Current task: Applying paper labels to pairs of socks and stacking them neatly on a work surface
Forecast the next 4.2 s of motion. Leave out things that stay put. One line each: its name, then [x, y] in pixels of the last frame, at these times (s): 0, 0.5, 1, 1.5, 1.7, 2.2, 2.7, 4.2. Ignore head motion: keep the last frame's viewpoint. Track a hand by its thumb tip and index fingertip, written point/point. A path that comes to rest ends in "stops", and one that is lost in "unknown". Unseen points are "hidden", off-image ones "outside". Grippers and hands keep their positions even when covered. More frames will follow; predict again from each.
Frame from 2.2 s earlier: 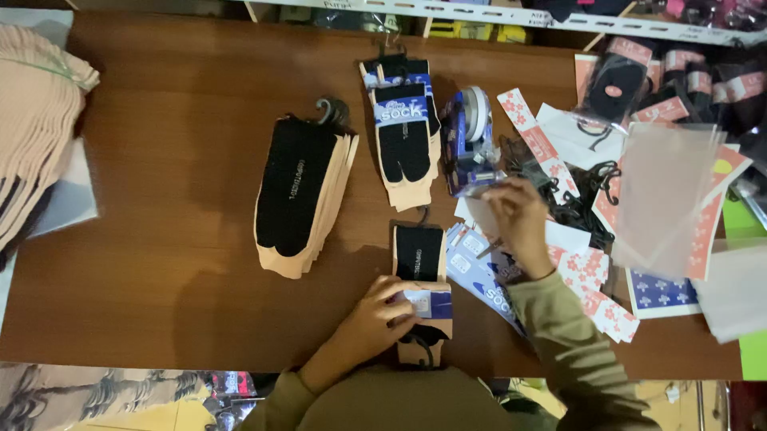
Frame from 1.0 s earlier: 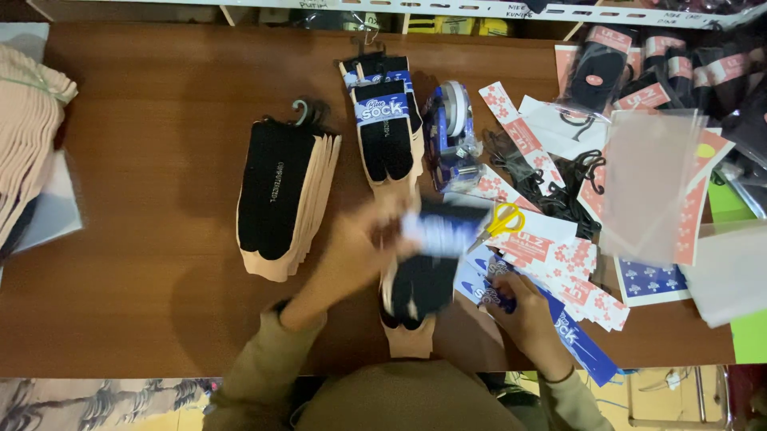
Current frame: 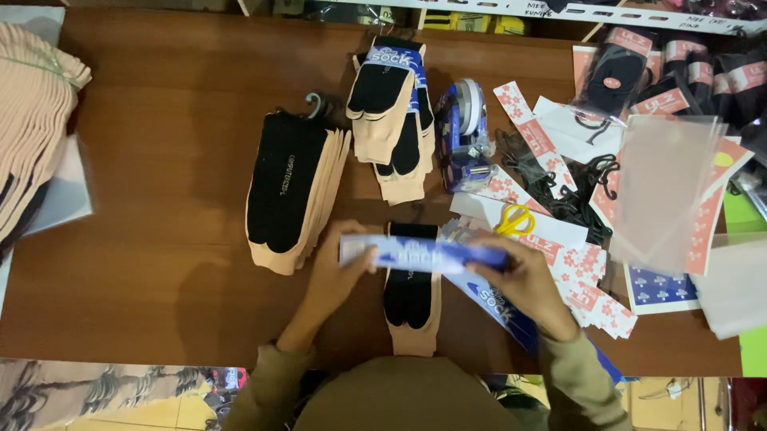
black and beige sock pair: [412, 287] [411, 282] [411, 289] [416, 309] [415, 309] [414, 309] [412, 309] [398, 93]
stack of black and beige socks: [294, 190] [294, 190] [294, 190] [294, 190] [294, 190] [294, 190] [294, 190] [396, 300]
black and beige sock pair: [286, 190] [286, 190] [286, 190] [286, 190] [286, 190] [286, 190] [286, 190] [400, 300]
blue paper sock label: [419, 254] [411, 250] [415, 266] [418, 297] [418, 297] [417, 297] [416, 285] [396, 48]
left hand: [374, 249]/[364, 233] [399, 250]/[385, 247] [399, 265]/[393, 251] [394, 305]/[406, 303] [417, 316]/[402, 305] [418, 310]/[403, 302] [410, 309]/[400, 278] [404, 315]/[360, 249]
right hand: [467, 272]/[467, 245] [428, 257]/[441, 250] [433, 273]/[444, 255] [490, 238]/[481, 234] [485, 161]/[473, 165] [461, 240]/[450, 242] [438, 295]/[429, 276] [485, 290]/[488, 275]

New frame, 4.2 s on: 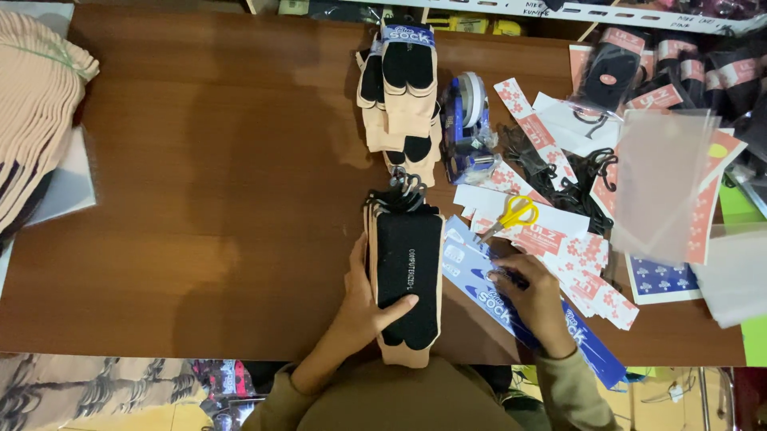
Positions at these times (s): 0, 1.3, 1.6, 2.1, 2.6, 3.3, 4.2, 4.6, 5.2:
stack of black and beige socks: [406, 279] [392, 248] stops
black and beige sock pair: [409, 283] [407, 283] [409, 294] [409, 320] stops
blue paper sock label: [491, 293] [407, 246] [410, 269] [419, 318] [415, 317] [408, 318] [416, 314] stops
left hand: [413, 299]/[367, 235] [382, 246]/[366, 221] [379, 268]/[382, 245] [385, 320]/[400, 318] [406, 340]/[401, 325] [402, 339]/[403, 315] [408, 330]/[394, 327] stops
right hand: [491, 278]/[493, 263] [425, 257]/[437, 232] [442, 270]/[452, 240] [500, 222]/[499, 217] [442, 354]/[434, 317] [435, 342]/[425, 322] [488, 149]/[482, 153] [494, 177]/[498, 186] [449, 308]/[460, 275]

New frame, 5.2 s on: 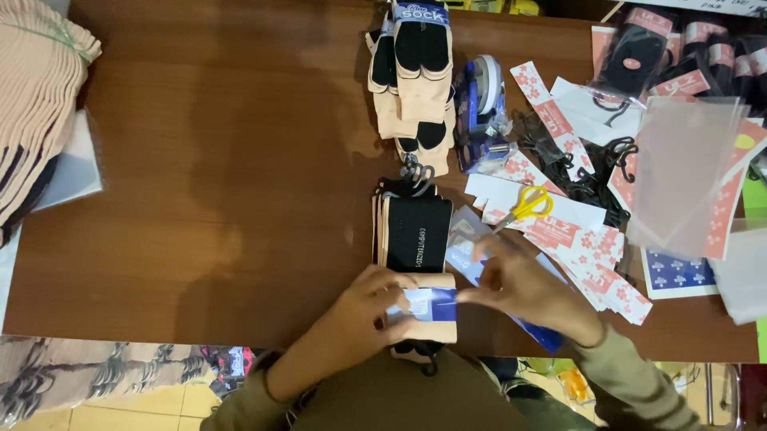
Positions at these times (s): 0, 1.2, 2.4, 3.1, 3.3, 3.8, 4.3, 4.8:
black and beige sock pair: [421, 309] [426, 88] stops
black and beige sock pair: hidden [413, 266] [413, 266] [415, 292] [414, 298] [417, 302] [421, 300] [414, 282]
blue paper sock label: [425, 304] [421, 40] stops
blue paper sock label: hidden [508, 289] [414, 229] [418, 263] [418, 289] [421, 292] [424, 291] [415, 265]
left hand: [413, 319]/[406, 315] [419, 204]/[416, 158] [371, 225]/[375, 222] [374, 276]/[390, 265] [388, 297]/[406, 292] [416, 312]/[404, 305] [420, 308]/[398, 311] [379, 246]/[400, 247]
right hand: [458, 301]/[470, 267] [508, 284]/[515, 267] [456, 240]/[448, 231] [450, 280]/[450, 291] [453, 297]/[434, 301] [503, 137]/[496, 140] [456, 269]/[439, 256] [506, 293]/[519, 262]

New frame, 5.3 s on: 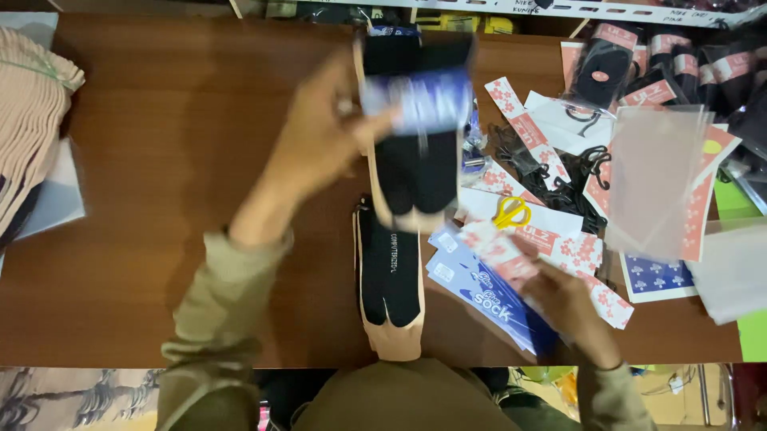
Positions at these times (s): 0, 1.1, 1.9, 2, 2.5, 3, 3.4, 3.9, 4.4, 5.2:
black and beige sock pair: [416, 132] [380, 99] [380, 99] [380, 99] [380, 99] [380, 99] [380, 99] [380, 99] [380, 99] hidden
black and beige sock pair: [391, 281] [391, 281] [391, 281] [391, 281] [392, 289] [399, 313] [398, 314] [401, 315] [399, 294] [385, 99]
blue paper sock label: [417, 102] [369, 56] [369, 56] [369, 56] [369, 56] [369, 56] [369, 56] [369, 56] [369, 56] hidden
blue paper sock label: [485, 299] [475, 288] [389, 245] [389, 248] [390, 250] [404, 301] [402, 303] [406, 306] [401, 268] [384, 52]
blue paper sock label: hidden hidden hidden hidden hidden hidden hidden hidden [472, 288] [509, 300]
pink floral paper label: [509, 257] [538, 235] stops
left hand: [400, 112]/[390, 59] [439, 318]/[428, 246] [340, 252]/[340, 248] [348, 255]/[352, 253] [368, 255]/[356, 223] [371, 319]/[387, 303] [398, 328]/[384, 317] [399, 325]/[390, 325] [367, 270]/[377, 251] [403, 289]/[399, 218]
right hand: [520, 292]/[525, 258] [486, 302]/[486, 285] [434, 254]/[429, 242] [423, 255]/[419, 248] [414, 255]/[418, 220] [439, 302]/[421, 297] [468, 155]/[464, 154] [428, 290]/[413, 278] [480, 319]/[494, 281] [520, 291]/[520, 282]

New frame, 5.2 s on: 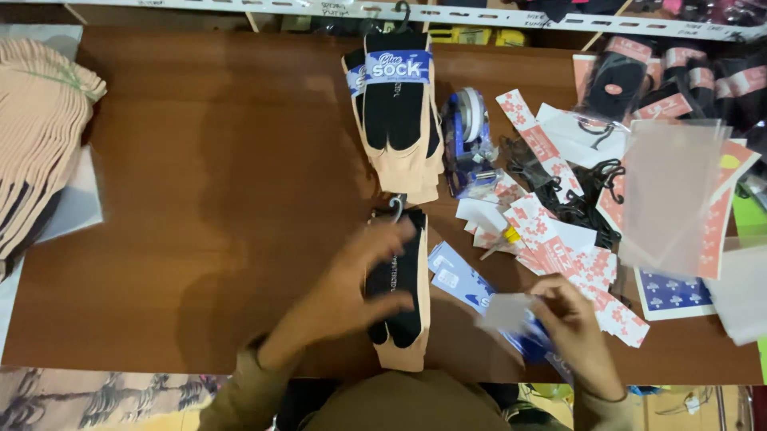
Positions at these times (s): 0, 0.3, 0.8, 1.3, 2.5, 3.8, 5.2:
black and beige sock pair: [399, 289] [399, 289] [394, 291] [394, 297] [396, 323] [364, 123] [257, 185]
blue paper sock label: [518, 314] [405, 305] [393, 257] [397, 278] [401, 314] [368, 82] [242, 149]
blue paper sock label: hidden hidden hidden hidden [476, 307] [488, 306] [399, 255]
left hand: [412, 302]/[408, 231] [368, 306]/[366, 290] [362, 257]/[360, 254] [365, 278]/[369, 265] [400, 327]/[383, 329] [394, 215]/[360, 143] [370, 271]/[376, 258]
right hand: [530, 305]/[529, 296] [446, 336]/[436, 295] [425, 262]/[422, 254] [419, 280]/[426, 262] [464, 224]/[460, 229] [501, 311]/[504, 308] [437, 279]/[436, 264]

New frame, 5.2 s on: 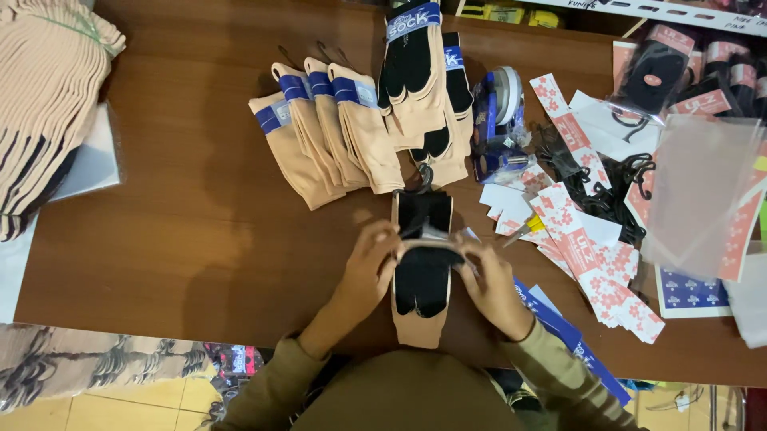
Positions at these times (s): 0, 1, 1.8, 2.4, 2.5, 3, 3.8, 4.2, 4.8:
black and beige sock pair: [423, 278] [421, 292] [420, 281] [371, 131] stops
black and beige sock pair: hidden hidden hidden [424, 265] [424, 265] [424, 265] [424, 265] [426, 291] [422, 291]
blue paper sock label: [427, 238] [427, 284] [421, 256] [362, 94] stops
blue paper sock label: hidden [502, 290] [498, 286] [515, 299] [509, 300] [426, 224] [425, 238] [432, 283] [426, 282]
left hand: [397, 253]/[404, 240] [425, 301]/[412, 293] [393, 236]/[403, 245] [374, 208]/[344, 158] [406, 257]/[392, 205] [379, 227]/[373, 208] [406, 237]/[400, 210] [392, 289]/[418, 286] [426, 301]/[414, 288]
right hand: [462, 265]/[463, 250] [513, 177]/[512, 176] [504, 312]/[520, 273] [523, 307]/[527, 304] [528, 306]/[530, 301] [469, 236]/[471, 211] [444, 245]/[454, 215] [470, 285]/[447, 290] [516, 181]/[515, 179]

